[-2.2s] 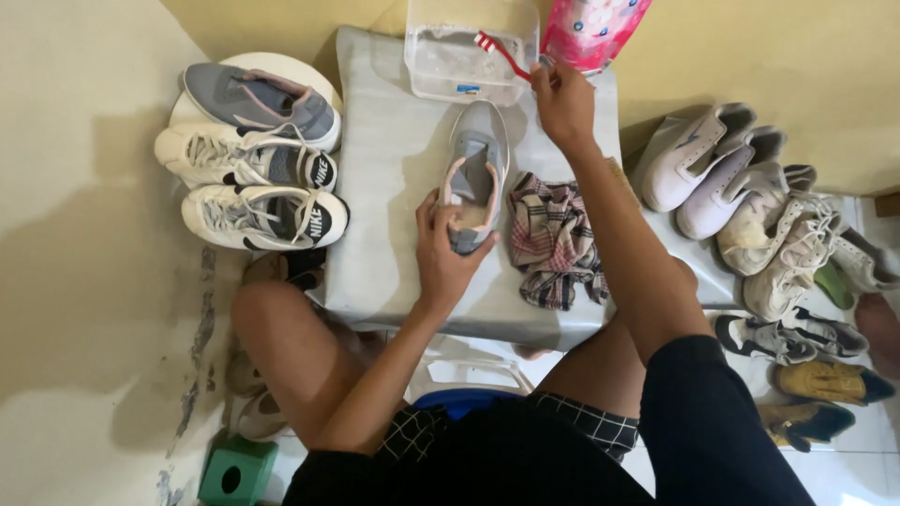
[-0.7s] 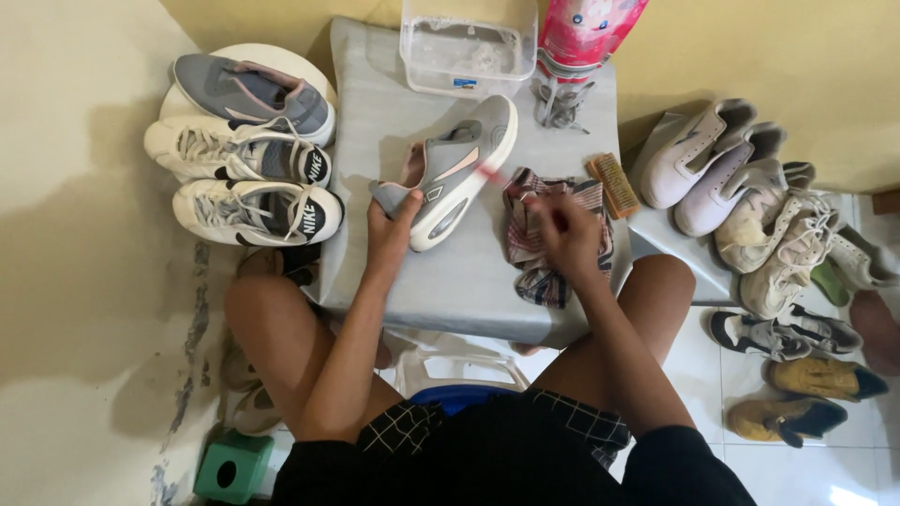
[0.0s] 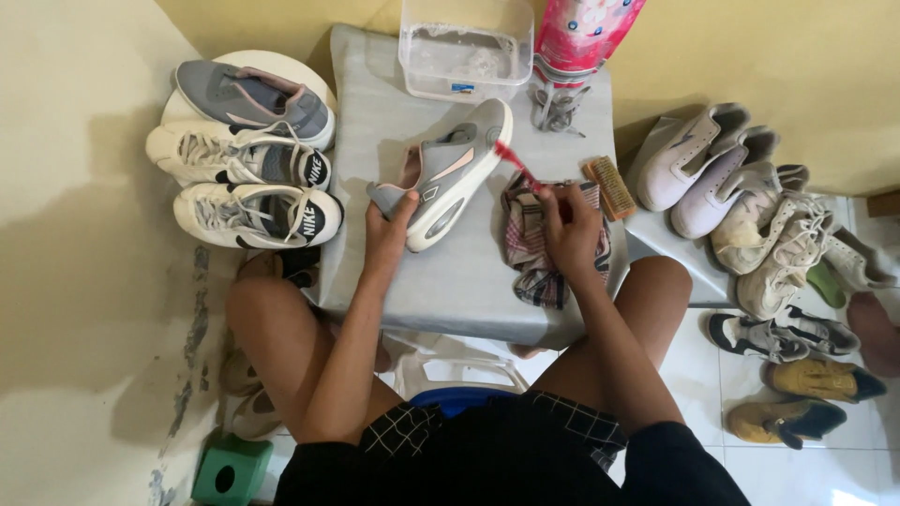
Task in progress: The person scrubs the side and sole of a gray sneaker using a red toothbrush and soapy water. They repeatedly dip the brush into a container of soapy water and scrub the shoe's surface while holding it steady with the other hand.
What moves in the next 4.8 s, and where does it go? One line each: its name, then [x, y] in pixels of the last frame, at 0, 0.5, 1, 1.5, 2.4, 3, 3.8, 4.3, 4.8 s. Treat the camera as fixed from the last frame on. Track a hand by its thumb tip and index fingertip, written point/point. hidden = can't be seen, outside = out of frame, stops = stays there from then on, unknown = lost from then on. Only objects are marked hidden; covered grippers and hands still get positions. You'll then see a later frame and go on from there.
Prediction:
red toothbrush: [525, 171] [525, 170] [507, 187] [485, 205] [489, 202] [497, 182] [486, 197] [482, 197] [476, 207]
left hand: [427, 193]/[410, 188] [423, 191]/[406, 186] [422, 187]/[406, 184] [422, 184]/[409, 182] [416, 180]/[409, 181] [421, 180]/[419, 184] [411, 171]/[423, 183] stops
right hand: [545, 191]/[546, 202] [543, 189]/[546, 198] [523, 204]/[534, 212] [503, 220]/[514, 222] [508, 219]/[519, 223] [512, 206]/[522, 209] [504, 217]/[512, 222] [500, 215]/[509, 220] [492, 224]/[503, 229]

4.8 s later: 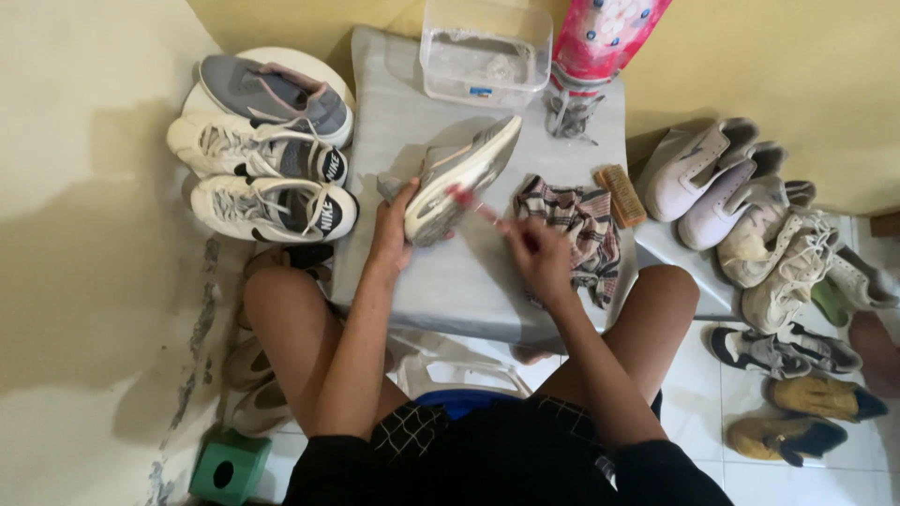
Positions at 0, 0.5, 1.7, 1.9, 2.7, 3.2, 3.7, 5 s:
red toothbrush: [485, 212] [503, 196] [542, 166] [529, 174] [538, 169] [523, 177] [512, 183] [529, 177]
left hand: [427, 174]/[435, 186] [428, 173]/[433, 188] [438, 164]/[438, 176] [437, 166]/[435, 176] [442, 167]/[440, 176] [446, 166]/[444, 176] [452, 164]/[445, 174] [453, 161]/[446, 166]
right hand: [500, 230]/[511, 235] [517, 215]/[526, 222] [558, 198]/[556, 196] [549, 199]/[552, 206] [551, 192]/[558, 203] [540, 201]/[550, 212] [530, 203]/[538, 206] [544, 197]/[557, 208]

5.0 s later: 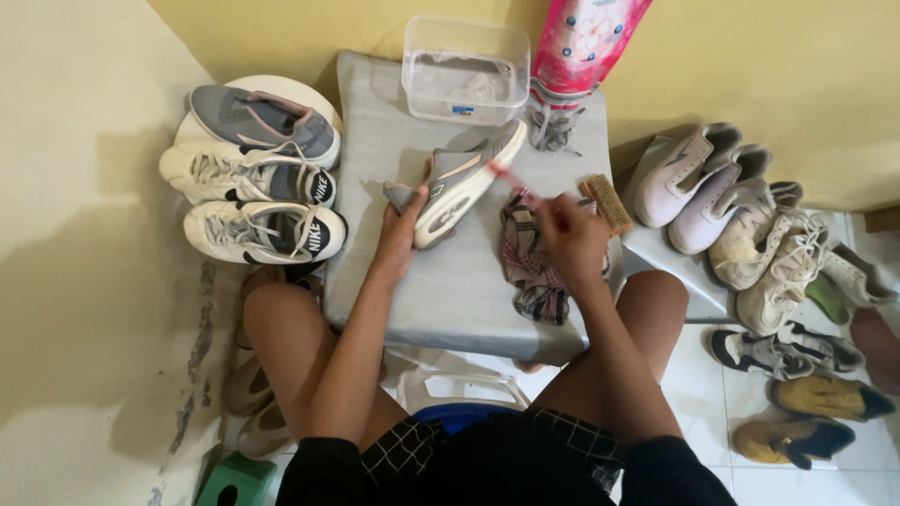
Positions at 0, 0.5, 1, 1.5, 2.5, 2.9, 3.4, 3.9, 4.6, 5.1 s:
red toothbrush: [517, 186] [528, 169] [521, 182] [517, 194] [510, 184] [511, 190] [486, 205] [464, 230] [474, 237] [494, 216]
right hand: [533, 205]/[546, 216] [547, 191]/[556, 198] [539, 202]/[551, 210] [530, 211]/[534, 214] [527, 202]/[529, 202] [529, 208]/[532, 208] [502, 224]/[504, 222] [485, 246]/[484, 238] [494, 249]/[493, 241] [506, 228]/[508, 224]

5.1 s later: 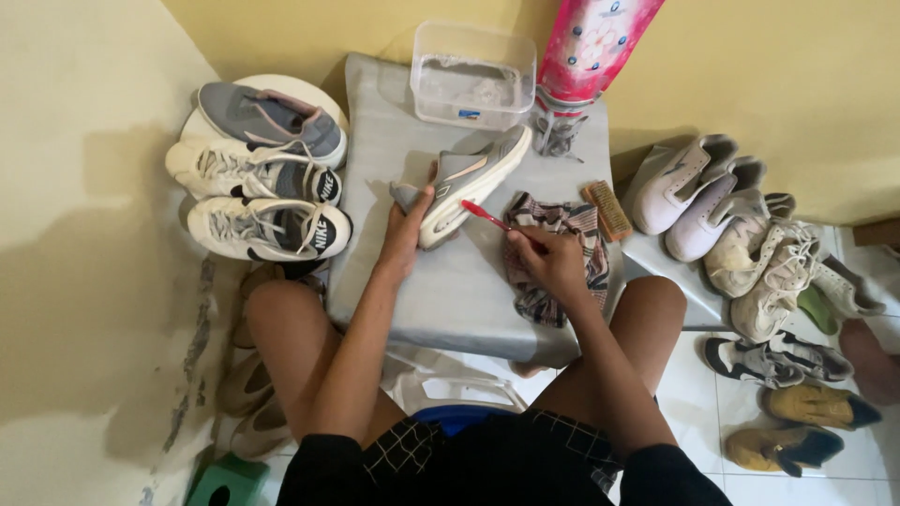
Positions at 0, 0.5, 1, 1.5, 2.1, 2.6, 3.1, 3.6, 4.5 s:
red toothbrush: [496, 221] [497, 214] [509, 197] [521, 192] [496, 210] [498, 217] [496, 219] [497, 220] [518, 191]
right hand: [508, 232]/[510, 229] [510, 233]/[510, 228] [521, 215]/[522, 221] [529, 213]/[533, 221] [509, 231]/[511, 227] [504, 232]/[506, 232] [504, 234]/[504, 230] [504, 235]/[507, 233] [529, 213]/[532, 213]

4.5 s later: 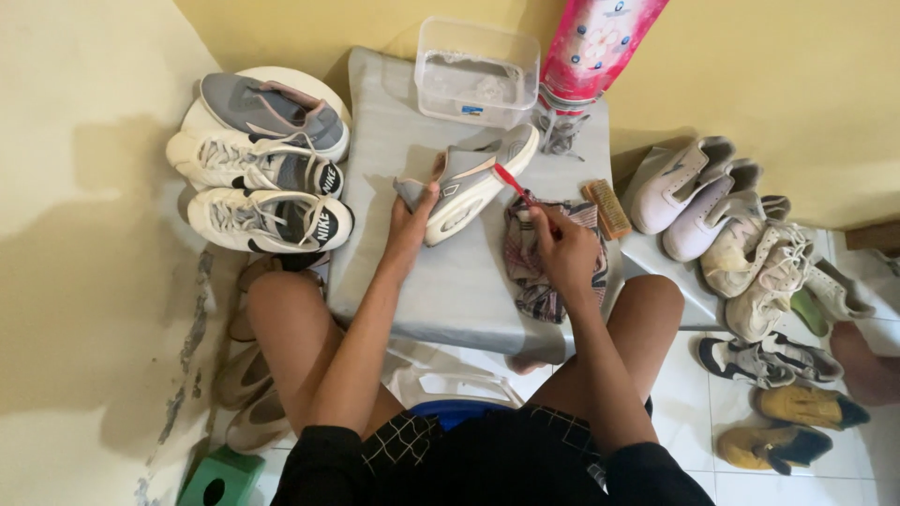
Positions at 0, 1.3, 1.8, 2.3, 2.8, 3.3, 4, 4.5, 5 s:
red toothbrush: [520, 190] [514, 202] [485, 222] [499, 217] [474, 237] [485, 240] [518, 198] [521, 185] [541, 174]
left hand: [442, 183]/[424, 182] [423, 183]/[422, 186] stops
right hand: [531, 212]/[534, 212] [527, 220]/[527, 217] [498, 237]/[501, 231] [511, 236]/[513, 232] [489, 252]/[490, 244] [495, 257]/[497, 251] [526, 215]/[540, 233] [530, 207]/[531, 211] [550, 196]/[551, 195]

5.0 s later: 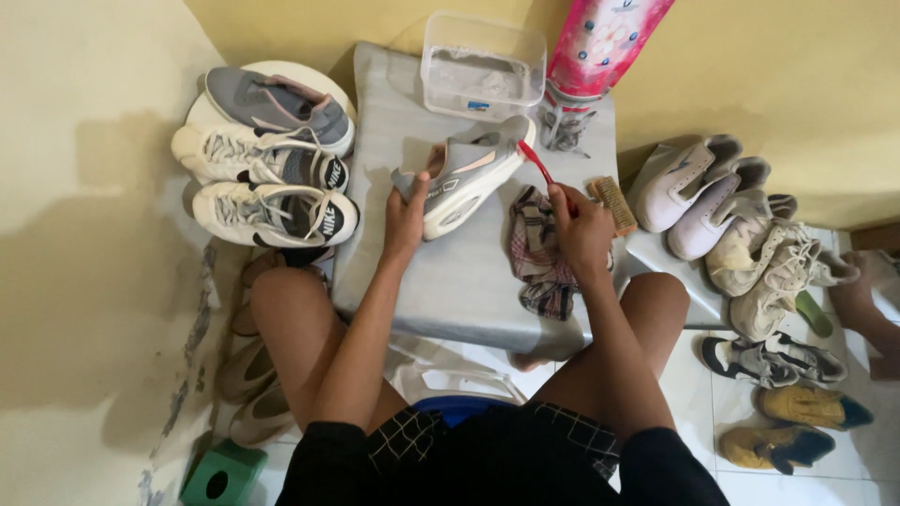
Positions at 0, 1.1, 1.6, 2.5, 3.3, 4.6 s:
gray sneaker with pink trim: [467, 173] [457, 185] [456, 187] stops
red toothbrush: [541, 167] [540, 175] [546, 174] [522, 193] [538, 176] [524, 189]
right hand: [550, 189]/[552, 189] [548, 197]/[548, 204] [556, 194]/[556, 195] [536, 212]/[538, 210] [545, 194]/[546, 203] [537, 207]/[537, 212]

